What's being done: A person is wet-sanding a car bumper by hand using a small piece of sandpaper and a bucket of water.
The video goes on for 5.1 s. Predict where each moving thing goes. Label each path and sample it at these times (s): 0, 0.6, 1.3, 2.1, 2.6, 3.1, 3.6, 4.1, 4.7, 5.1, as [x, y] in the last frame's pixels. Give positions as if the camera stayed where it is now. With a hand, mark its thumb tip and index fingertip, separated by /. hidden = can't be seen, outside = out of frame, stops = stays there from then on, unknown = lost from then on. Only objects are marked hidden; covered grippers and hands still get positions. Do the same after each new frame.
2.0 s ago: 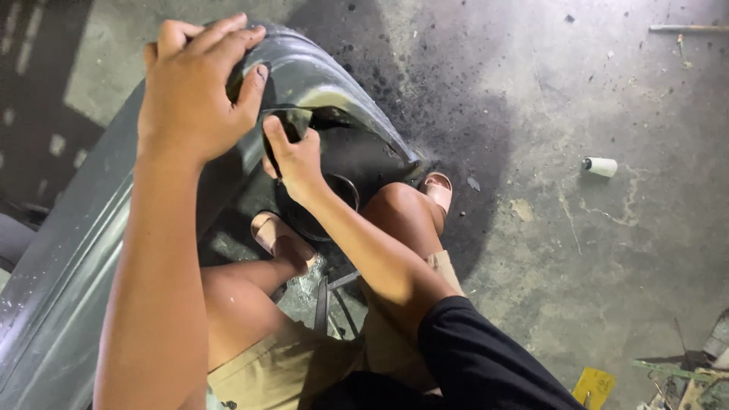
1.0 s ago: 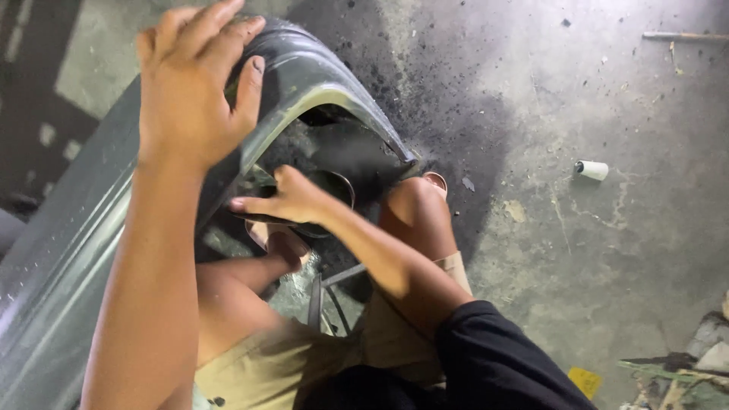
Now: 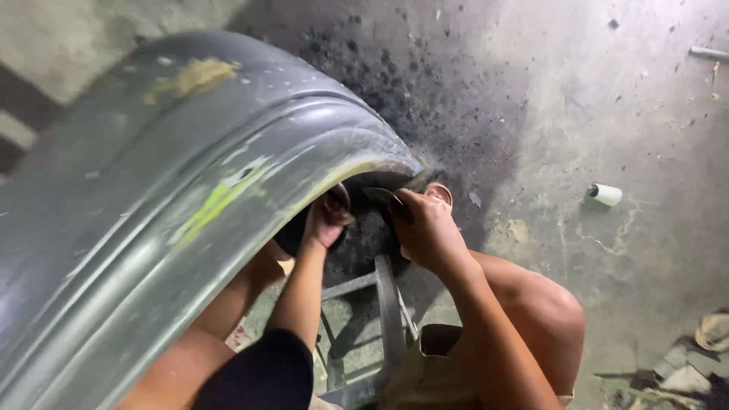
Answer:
small dark piece of sandpaper: [384, 199] [375, 182] [391, 210] [384, 209] [389, 204] [373, 202] [382, 201] [366, 217] [358, 192] [317, 219]
left hand: [332, 201]/[330, 206] [321, 210]/[336, 180] [368, 162]/[406, 133] [334, 177]/[364, 125] [392, 172]/[413, 142] [328, 200]/[346, 149] [330, 225]/[319, 218] [339, 234]/[335, 237] [337, 195]/[340, 207] [311, 198]/[322, 202]
right hand: [393, 218]/[394, 211] [385, 195]/[393, 193] [415, 224]/[413, 220] [415, 223]/[401, 210] [411, 213]/[405, 197] [397, 209]/[386, 195] [404, 207]/[398, 201] [386, 234]/[385, 225] [358, 208]/[347, 194] [324, 235]/[316, 224]

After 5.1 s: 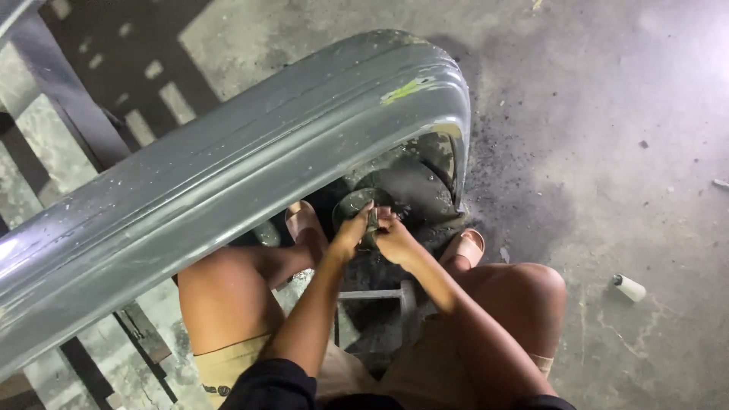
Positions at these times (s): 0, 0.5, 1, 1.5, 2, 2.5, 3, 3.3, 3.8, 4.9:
small dark piece of sandpaper: [372, 220] [380, 204] [390, 184] [402, 157] [363, 182] [382, 198] [386, 235] [392, 221] [378, 230] [463, 100]
left hand: [377, 198]/[378, 210] [350, 245]/[347, 241] [355, 232]/[357, 221] [363, 200]/[361, 189] [338, 203]/[333, 211] [341, 205]/[334, 198] [376, 222]/[373, 232] [379, 239]/[376, 227] [374, 241]/[373, 234] [367, 192]/[367, 178]
right hand: [375, 235]/[369, 226] [375, 250]/[375, 247] [371, 198]/[368, 189] [410, 149]/[402, 162] [368, 179]/[374, 173] [366, 184]/[385, 201] [395, 230]/[397, 226] [394, 230]/[398, 212] [370, 243]/[390, 219] [438, 151]/[441, 126]

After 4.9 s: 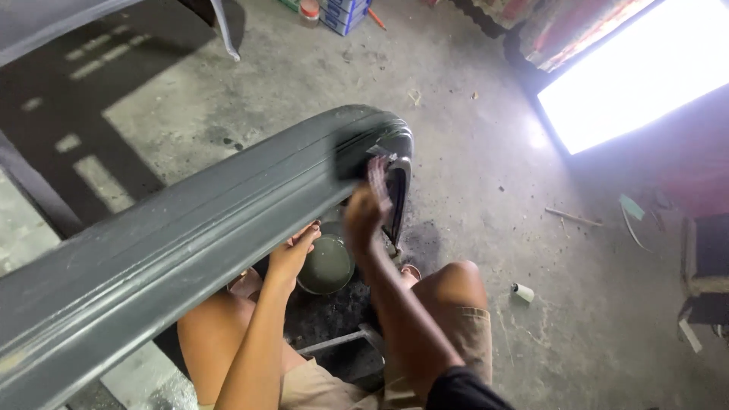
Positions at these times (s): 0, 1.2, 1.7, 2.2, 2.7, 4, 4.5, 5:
small dark piece of sandpaper: [379, 156] [363, 182] [365, 178] [418, 157] [416, 148] [317, 182] [357, 157] [397, 151]
left hand: [316, 230]/[312, 221] [306, 242]/[299, 231] [307, 243]/[306, 233] [309, 230]/[319, 235] [305, 232]/[314, 228] [294, 191]/[273, 159] [301, 187]/[291, 150] [300, 213]/[285, 143]
right hand: [366, 192]/[367, 174] [344, 210]/[347, 176] [363, 205]/[366, 170] [398, 175]/[405, 155] [400, 169]/[404, 145] [319, 214]/[316, 178] [349, 191]/[344, 159] [371, 177]/[384, 143]

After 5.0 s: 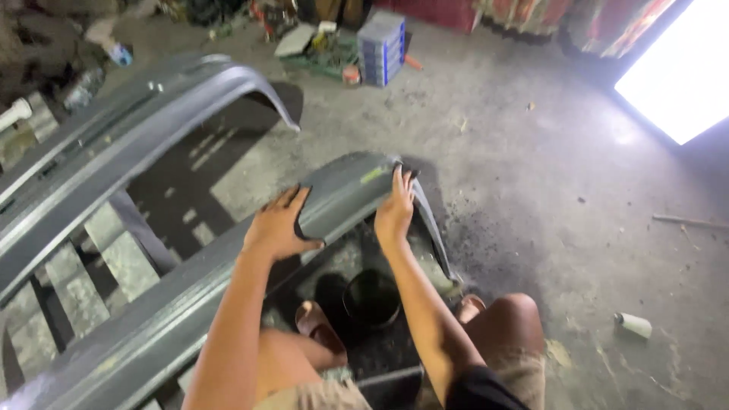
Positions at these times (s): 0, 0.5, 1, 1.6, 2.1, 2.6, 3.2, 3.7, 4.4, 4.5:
small dark piece of sandpaper: [407, 174] [369, 181] [315, 236] [292, 253] [304, 235] [331, 213] [303, 237] [255, 272] [258, 267] [307, 230]
left hand: [319, 243]/[304, 186] [317, 243]/[304, 184] [282, 194]/[295, 176] [247, 214]/[251, 214] [234, 206]/[244, 217] [235, 247]/[226, 224] [236, 246]/[226, 223] [230, 242]/[229, 223] [224, 242]/[223, 226] [221, 255]/[216, 229]
right hand: [387, 202]/[393, 170] [354, 216]/[354, 183] [310, 259]/[299, 232] [300, 271]/[285, 252] [312, 251]/[301, 230] [333, 231]/[313, 223] [303, 255]/[289, 251] [259, 292]/[245, 289] [264, 283]/[249, 280] [308, 248]/[294, 248]

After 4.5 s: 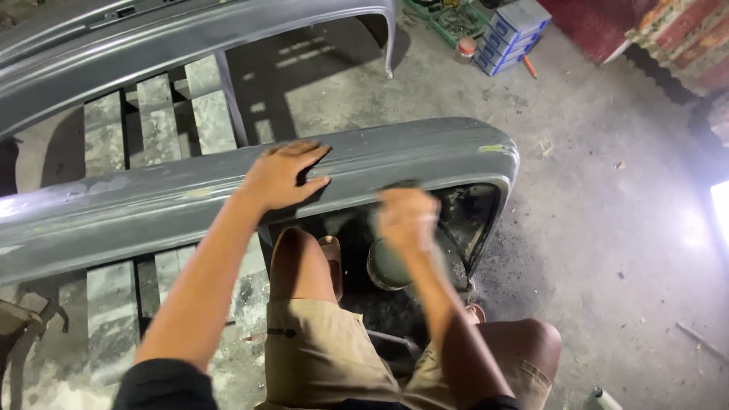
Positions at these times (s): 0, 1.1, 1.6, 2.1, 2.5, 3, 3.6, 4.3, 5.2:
small dark piece of sandpaper: [401, 188] [402, 185] [355, 193] [449, 182] [466, 190] [434, 173] [424, 159] [370, 149] [438, 134]
left hand: [328, 175]/[326, 148] [309, 185]/[305, 148] [307, 191]/[303, 148] [375, 189]/[372, 132] [430, 175]/[423, 121] [370, 179]/[356, 141] [330, 159]/[336, 148] [280, 162]/[274, 150] [323, 200]/[301, 148]
right hand: [393, 205]/[381, 198] [390, 205]/[384, 201] [350, 210]/[342, 200] [434, 195]/[431, 182] [464, 202]/[460, 192] [416, 191]/[422, 166] [411, 180]/[410, 157] [364, 173]/[356, 153] [414, 148]/[411, 139]

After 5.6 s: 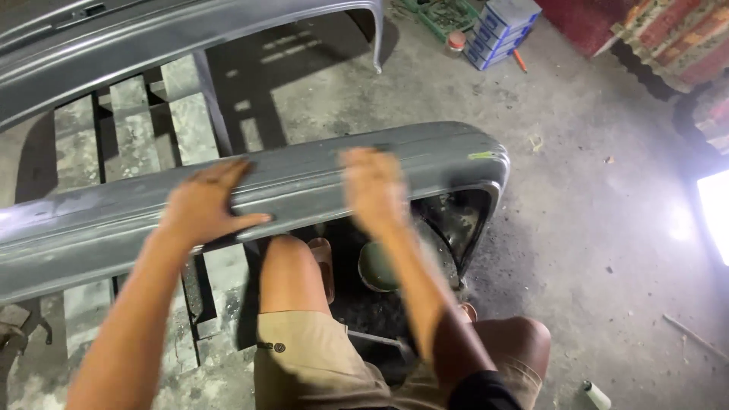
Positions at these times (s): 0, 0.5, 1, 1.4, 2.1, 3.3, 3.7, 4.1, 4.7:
small dark piece of sandpaper: [370, 153] [415, 150] [379, 152] [356, 146] [257, 179] [405, 149] [318, 178] [262, 180] [150, 206]
left hand: [267, 220]/[247, 162] [245, 228]/[214, 173] [200, 238]/[151, 185] [212, 237]/[153, 183] [199, 247]/[144, 183] [263, 235]/[227, 174] [335, 203]/[311, 165] [275, 193]/[269, 172] [175, 208]/[172, 194]
right hand: [362, 173]/[355, 158] [387, 164]/[383, 156] [337, 164]/[337, 157] [322, 163]/[325, 159] [242, 202]/[237, 189] [372, 157]/[370, 163] [356, 163]/[350, 156] [302, 151]/[303, 154] [255, 160]/[259, 155]

